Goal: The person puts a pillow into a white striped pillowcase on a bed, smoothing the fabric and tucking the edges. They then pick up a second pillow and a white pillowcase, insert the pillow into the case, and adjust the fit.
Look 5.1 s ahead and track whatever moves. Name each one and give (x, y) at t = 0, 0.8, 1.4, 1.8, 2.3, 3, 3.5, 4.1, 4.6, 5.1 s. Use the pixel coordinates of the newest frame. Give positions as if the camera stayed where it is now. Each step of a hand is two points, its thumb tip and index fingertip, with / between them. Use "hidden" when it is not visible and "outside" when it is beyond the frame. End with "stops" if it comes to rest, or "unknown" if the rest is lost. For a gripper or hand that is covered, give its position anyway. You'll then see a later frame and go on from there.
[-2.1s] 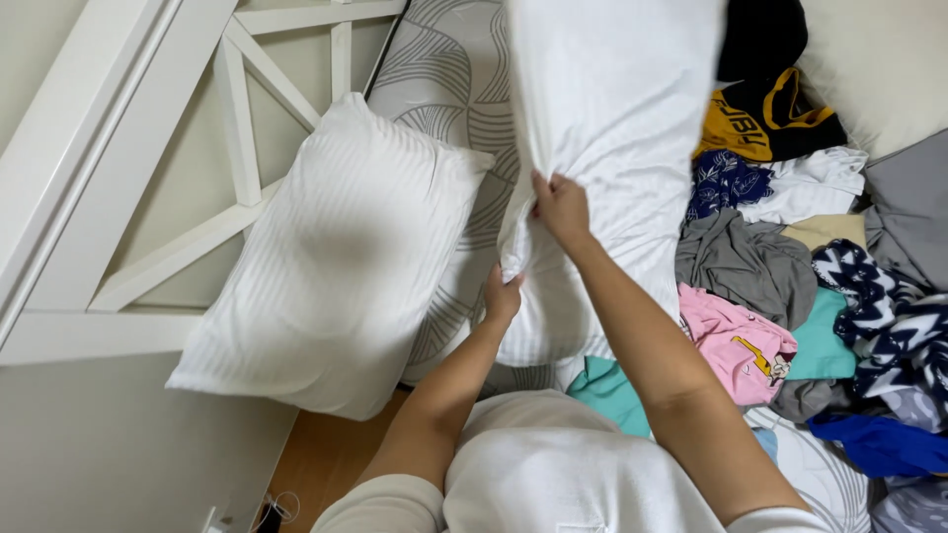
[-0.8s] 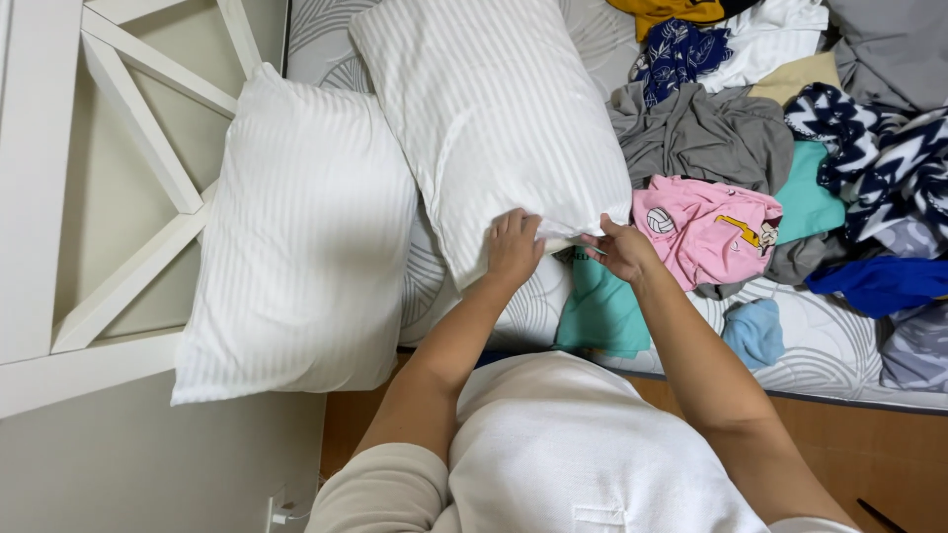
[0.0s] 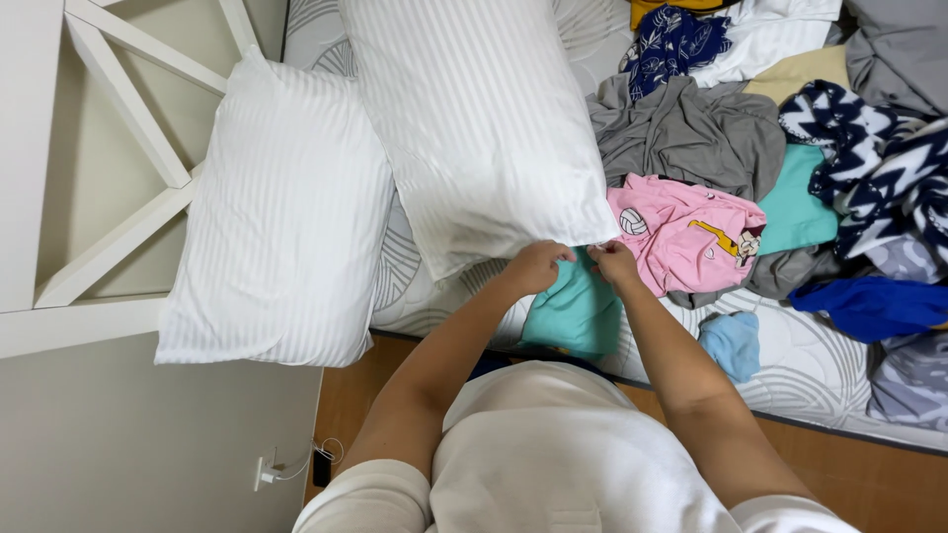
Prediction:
pillow in white striped pillowcase: (481, 118) (453, 115) (376, 107) (384, 100) (373, 97) (401, 91) (405, 89) (397, 97) (385, 111) (379, 110)
left hand: (551, 264)/(569, 258) (514, 224)/(522, 203) (434, 184)/(433, 174) (461, 147)/(472, 147) (446, 133)/(460, 133) (459, 107)/(474, 103) (480, 119)/(494, 117) (490, 155)/(498, 147) (484, 152)/(480, 167) (476, 126)/(475, 142)
right hand: (589, 249)/(596, 249) (592, 216)/(585, 199) (524, 158)/(517, 163) (456, 197)/(465, 194) (456, 178)/(479, 170) (532, 184)/(527, 161) (529, 214)/(508, 181) (503, 195)/(491, 190) (489, 211)/(480, 203) (489, 217)/(479, 210)

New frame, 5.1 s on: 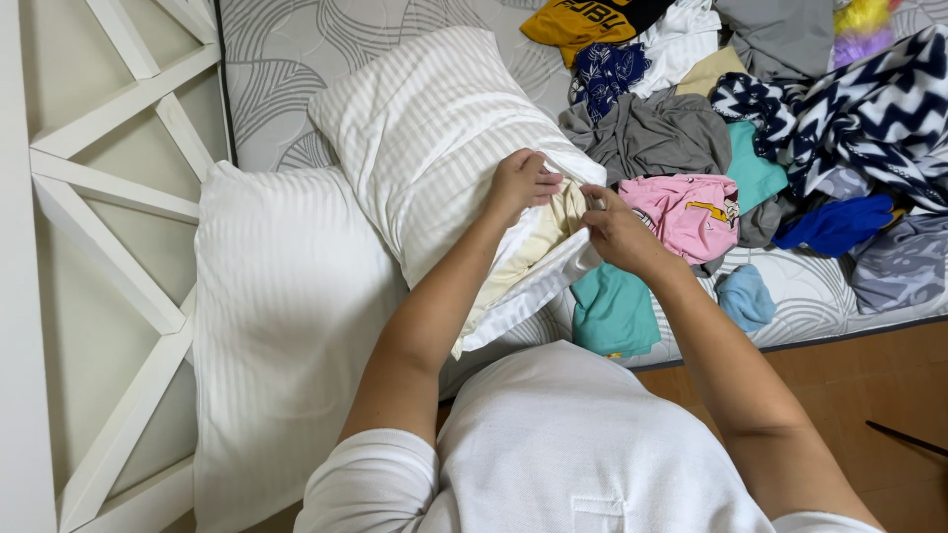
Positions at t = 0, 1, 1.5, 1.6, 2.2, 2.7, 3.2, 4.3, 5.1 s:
pillow in white striped pillowcase: (444, 166) (449, 166) (446, 167) (448, 172) (453, 173) (446, 174) (433, 176) (424, 177) (419, 178)
left hand: (544, 154)/(546, 170) (542, 266)/(551, 262) (542, 265)/(536, 260) (543, 272)/(534, 275) (449, 184)/(457, 199) (437, 166)/(463, 189) (459, 228)/(466, 248) (434, 245)/(439, 256) (350, 238)/(372, 245)
right hand: (592, 232)/(581, 228) (582, 222)/(569, 209) (555, 222)/(555, 209) (555, 224)/(555, 210) (532, 217)/(536, 210) (484, 212)/(484, 181) (497, 230)/(488, 215) (439, 269)/(433, 250) (430, 238)/(441, 239)

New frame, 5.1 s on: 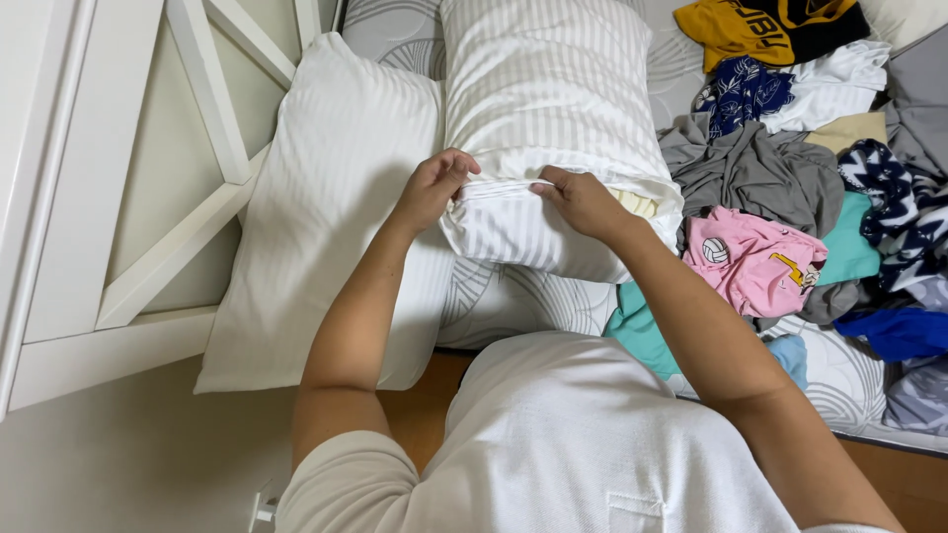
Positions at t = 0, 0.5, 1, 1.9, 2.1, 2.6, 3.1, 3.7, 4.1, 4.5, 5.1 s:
pillow in white striped pillowcase: (551, 126) (553, 133) (546, 147) (559, 158) (562, 166) (587, 174) (601, 195) (580, 182) (586, 180) (577, 186) (575, 180)
left hand: (465, 160)/(476, 175) (468, 208)/(466, 210) (473, 233)/(471, 229) (502, 249)/(499, 251) (511, 255)/(510, 255) (543, 295)/(536, 291) (524, 323)/(524, 316) (539, 328)/(541, 323) (585, 321)/(590, 292) (571, 318)/(572, 286) (593, 347)/(592, 320)
right hand: (534, 190)/(541, 195) (568, 203)/(562, 195) (554, 214)/(538, 203) (519, 269)/(509, 256) (548, 229)/(545, 220) (632, 260)/(634, 251) (662, 308)/(653, 302) (669, 285)/(669, 286) (659, 275)/(662, 284) (659, 332)/(667, 328) (621, 281)/(612, 291)

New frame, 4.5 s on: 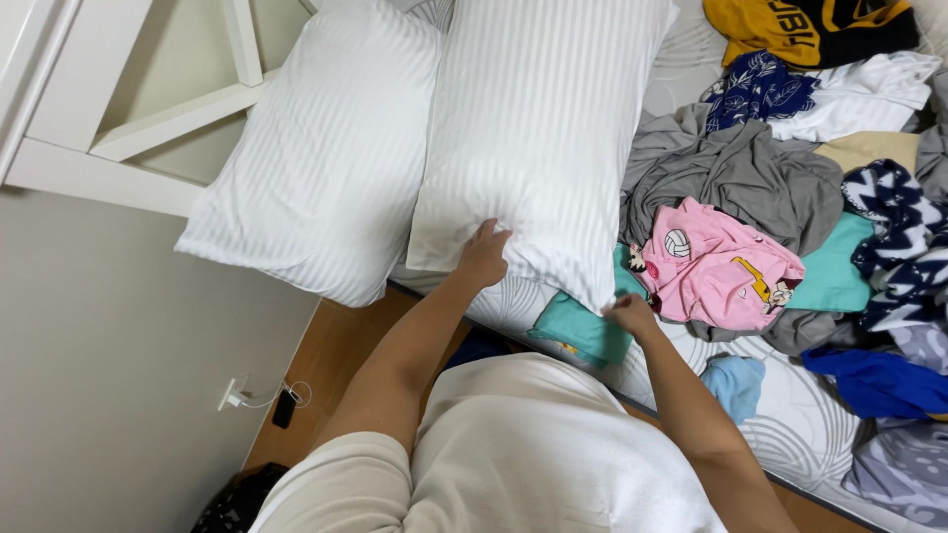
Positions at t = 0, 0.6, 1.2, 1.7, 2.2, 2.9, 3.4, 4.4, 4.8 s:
pillow in white striped pillowcase: (541, 141) (538, 120) (574, 86) (484, 114) (461, 122) (464, 114) (453, 128) (334, 129) (350, 138)
left hand: (498, 260)/(509, 232) (494, 279)/(501, 254) (425, 289)/(425, 238) (278, 202)/(281, 195) (321, 201)/(327, 189) (451, 112)/(406, 83) (446, 107)/(434, 111) (175, 73)/(169, 54) (225, 149)/(228, 133)
right hand: (601, 311)/(614, 311) (568, 246)/(563, 259) (429, 167)/(447, 153) (303, 238)/(309, 228) (473, 172)/(470, 176) (525, 180)/(519, 186) (523, 184)/(520, 195) (347, 161)/(369, 168) (298, 215)/(335, 203)

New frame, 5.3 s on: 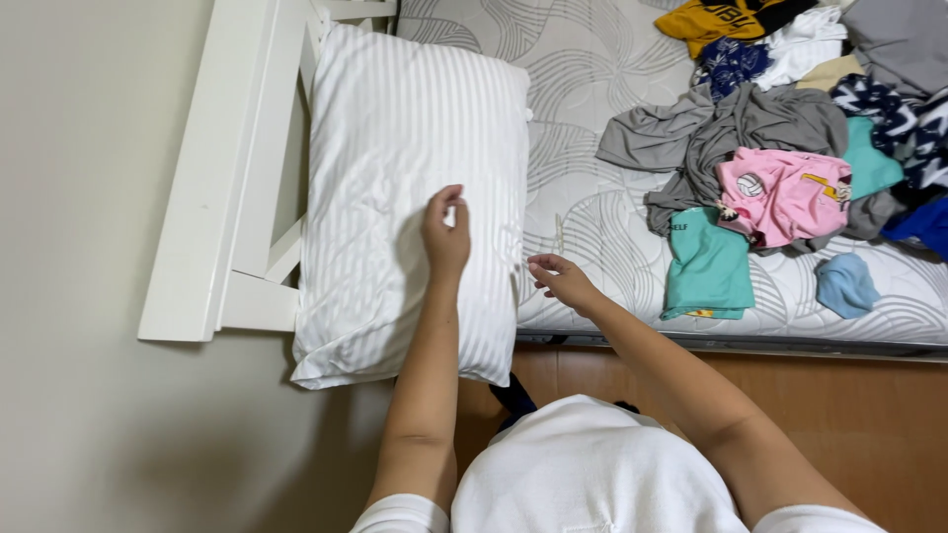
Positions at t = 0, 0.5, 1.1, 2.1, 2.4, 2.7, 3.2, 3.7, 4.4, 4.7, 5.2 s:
empty white pillowcase: (801, 46) (801, 46) (801, 46) (801, 46) (801, 46) (801, 46) (801, 46) (799, 29) outside outside (941, 113)
left hand: (457, 200)/(454, 186) (694, 263)/(696, 237) (870, 291)/(866, 281) (865, 147)/(852, 130) (868, 109)/(853, 100) (861, 82)/(846, 72) (822, 63)/(809, 59) (802, 73)/(788, 69) (904, 54)/(891, 50) outside/(929, 46) (914, 68)/(904, 70)
right hand: (532, 266)/(529, 262) (700, 269)/(701, 254) (894, 319)/(886, 306) (904, 166)/(887, 164) (890, 110)/(870, 112) (868, 73)/(850, 75) (802, 59)/(789, 62) (795, 52)/(787, 59) outside outside outside/(947, 166)

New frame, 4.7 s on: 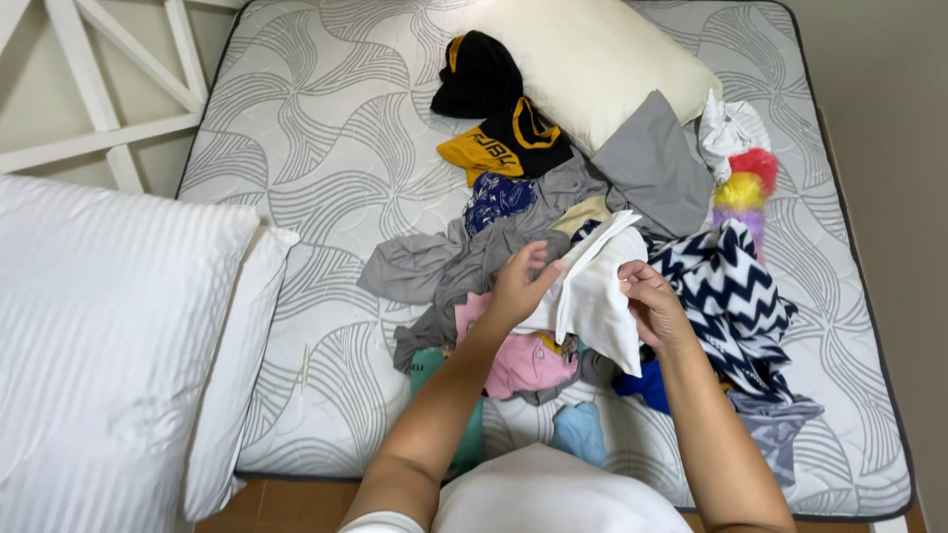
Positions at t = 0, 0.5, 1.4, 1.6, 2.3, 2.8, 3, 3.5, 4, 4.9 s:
empty white pillowcase: (595, 289) (534, 326) (476, 314) (480, 311) (507, 323) (533, 328) (517, 331) (522, 322) (521, 323) (531, 341)
left hand: (553, 265)/(544, 250) (506, 281)/(511, 276) (398, 274)/(411, 265) (406, 273)/(419, 261) (537, 367)/(518, 328) (490, 286)/(497, 277) (478, 281)/(484, 275) (503, 331)/(504, 324) (512, 326)/(511, 318) (569, 342)/(578, 337)
right hand: (625, 286)/(625, 275) (576, 388)/(569, 377) (553, 338)/(554, 313) (535, 339)/(535, 287) (561, 284)/(553, 290) (575, 334)/(555, 330) (558, 360)/(547, 330) (549, 326)/(542, 313) (551, 328)/(546, 313) (583, 387)/(611, 354)

